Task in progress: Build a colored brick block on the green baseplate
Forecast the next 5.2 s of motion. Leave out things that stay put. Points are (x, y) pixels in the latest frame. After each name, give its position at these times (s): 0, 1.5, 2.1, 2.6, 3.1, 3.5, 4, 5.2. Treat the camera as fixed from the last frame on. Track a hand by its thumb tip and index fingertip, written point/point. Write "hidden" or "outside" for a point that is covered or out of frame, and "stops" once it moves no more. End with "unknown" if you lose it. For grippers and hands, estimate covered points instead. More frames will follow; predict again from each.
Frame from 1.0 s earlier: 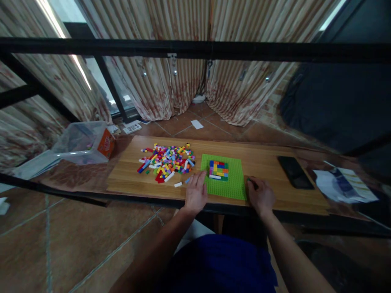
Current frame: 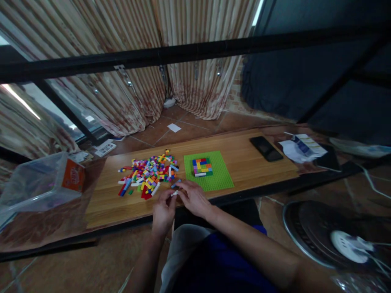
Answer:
short white brick: (174, 194) (212, 169) (211, 169) (210, 169) (210, 169) (211, 168) (211, 168) (210, 171)
left hand: (174, 195)/(176, 194) (198, 185)/(199, 179) (198, 185)/(199, 180) (198, 185)/(200, 180) (198, 184)/(199, 180) (198, 184)/(200, 180) (198, 185)/(200, 180) (187, 190)/(188, 185)
right hand: (179, 192)/(174, 188) (213, 171)/(212, 170) (209, 173)/(210, 169) (210, 169)/(211, 169) (210, 168)/(211, 171) (212, 168)/(212, 172) (211, 168)/(211, 172) (216, 170)/(214, 175)

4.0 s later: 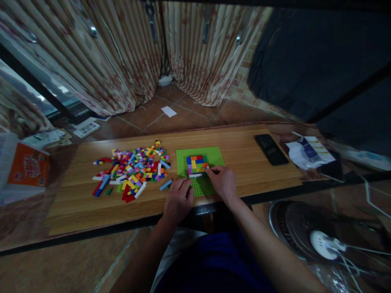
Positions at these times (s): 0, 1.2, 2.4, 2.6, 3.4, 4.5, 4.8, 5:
left hand: (191, 188)/(194, 183) (178, 195)/(180, 189) (157, 209)/(159, 202) (158, 209)/(160, 201) (158, 208)/(161, 201) (158, 209)/(161, 201) (157, 209)/(160, 202) (122, 204)/(124, 196)
right hand: (208, 169)/(208, 172) (215, 174)/(212, 178) (164, 173)/(161, 170) (161, 173)/(160, 172) (160, 173)/(159, 171) (141, 172)/(141, 167) (154, 169)/(153, 164) (143, 172)/(142, 170)

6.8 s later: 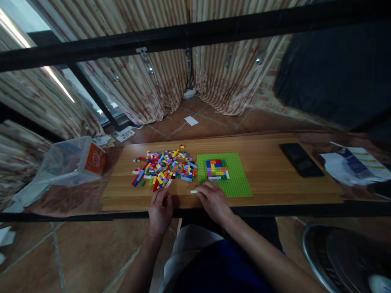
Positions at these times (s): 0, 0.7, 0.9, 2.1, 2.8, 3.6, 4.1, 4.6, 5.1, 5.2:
short white brick: (194, 191) hidden hidden hidden (179, 187) stops
yellow brick: hidden hidden hidden (162, 182) (164, 186) (171, 191) (173, 188) hidden hidden hidden
small purple brick: hidden hidden hidden (172, 181) (181, 180) hidden hidden hidden hidden hidden
pink brick: hidden hidden hidden (164, 178) (166, 182) (174, 188) (176, 187) (177, 188) (177, 177) (176, 175)
left hand: (170, 195)/(170, 189) (158, 195)/(157, 186) (159, 195)/(157, 185) (162, 185)/(163, 176) (160, 180)/(162, 178) (172, 179)/(175, 191) (171, 181)/(177, 184) (176, 182)/(179, 188) (177, 176)/(174, 177) (176, 175)/(172, 176)
right hand: (198, 192)/(194, 195) (174, 181)/(172, 181) (166, 183)/(166, 182) (167, 185)/(166, 180) (179, 182)/(177, 180) (176, 189)/(172, 187) (176, 190)/(175, 185) (175, 188)/(175, 185) (174, 176)/(174, 174) (173, 174)/(175, 173)

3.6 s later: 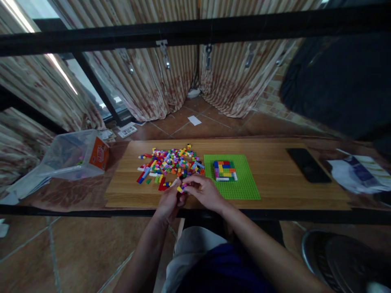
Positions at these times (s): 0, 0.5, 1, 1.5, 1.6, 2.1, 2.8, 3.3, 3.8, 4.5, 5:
pink brick: (183, 187) (184, 186) (186, 187) (184, 175) (183, 174) (188, 174) (219, 186) (241, 178) (240, 175) (239, 175) (237, 174)
left hand: (182, 177)/(184, 190) (180, 180)/(186, 183) (185, 181)/(187, 187) (186, 174)/(182, 176) (184, 174)/(180, 175) (183, 174)/(182, 170) (180, 175)/(183, 174) (211, 181)/(214, 174) (229, 179)/(230, 176) (228, 179)/(231, 176) (230, 178)/(230, 181)
right hand: (185, 188)/(181, 186) (185, 189)/(183, 184) (184, 187)/(184, 184) (182, 174)/(182, 173) (181, 173)/(182, 172) (186, 173)/(186, 171) (216, 185)/(212, 181) (235, 180)/(233, 178) (235, 178)/(231, 175) (234, 177)/(229, 175) (234, 177)/(229, 177)

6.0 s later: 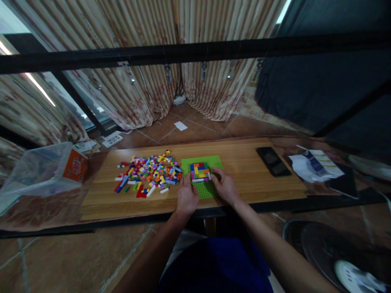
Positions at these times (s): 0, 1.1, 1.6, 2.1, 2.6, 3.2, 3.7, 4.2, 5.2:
green baseplate with brick block: (203, 176) (226, 180) (211, 183) (208, 180) stops
pale blue and pink brick cluster: hidden hidden hidden hidden hidden hidden hidden (154, 174) (157, 185)
left hand: (192, 187)/(192, 172) (224, 211)/(220, 192) (220, 215)/(223, 199) (220, 210)/(223, 199) (213, 211)/(218, 199) (136, 200)/(138, 192) (125, 185)/(119, 178) (142, 181)/(139, 171) (159, 185)/(160, 184)
right hand: (212, 175)/(210, 169) (233, 160)/(232, 157) (202, 158)/(197, 154) (219, 172)/(218, 166) (213, 167)/(212, 163) (171, 192)/(167, 190) (163, 174)/(162, 169) (157, 171)/(157, 177) (163, 182)/(161, 180)

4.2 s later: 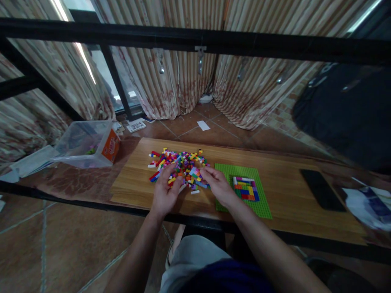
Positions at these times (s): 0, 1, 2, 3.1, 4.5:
pale blue and pink brick cluster: (195, 173) (198, 185) (197, 189) (184, 183) (192, 184)
left hand: (180, 177)/(177, 165) (203, 187)/(200, 184) (203, 190)/(199, 190) (190, 184)/(185, 179) (195, 186)/(193, 181)
right hand: (200, 171)/(196, 176) (206, 184)/(201, 181) (202, 185)/(197, 188) (192, 173)/(189, 173) (198, 180)/(196, 182)

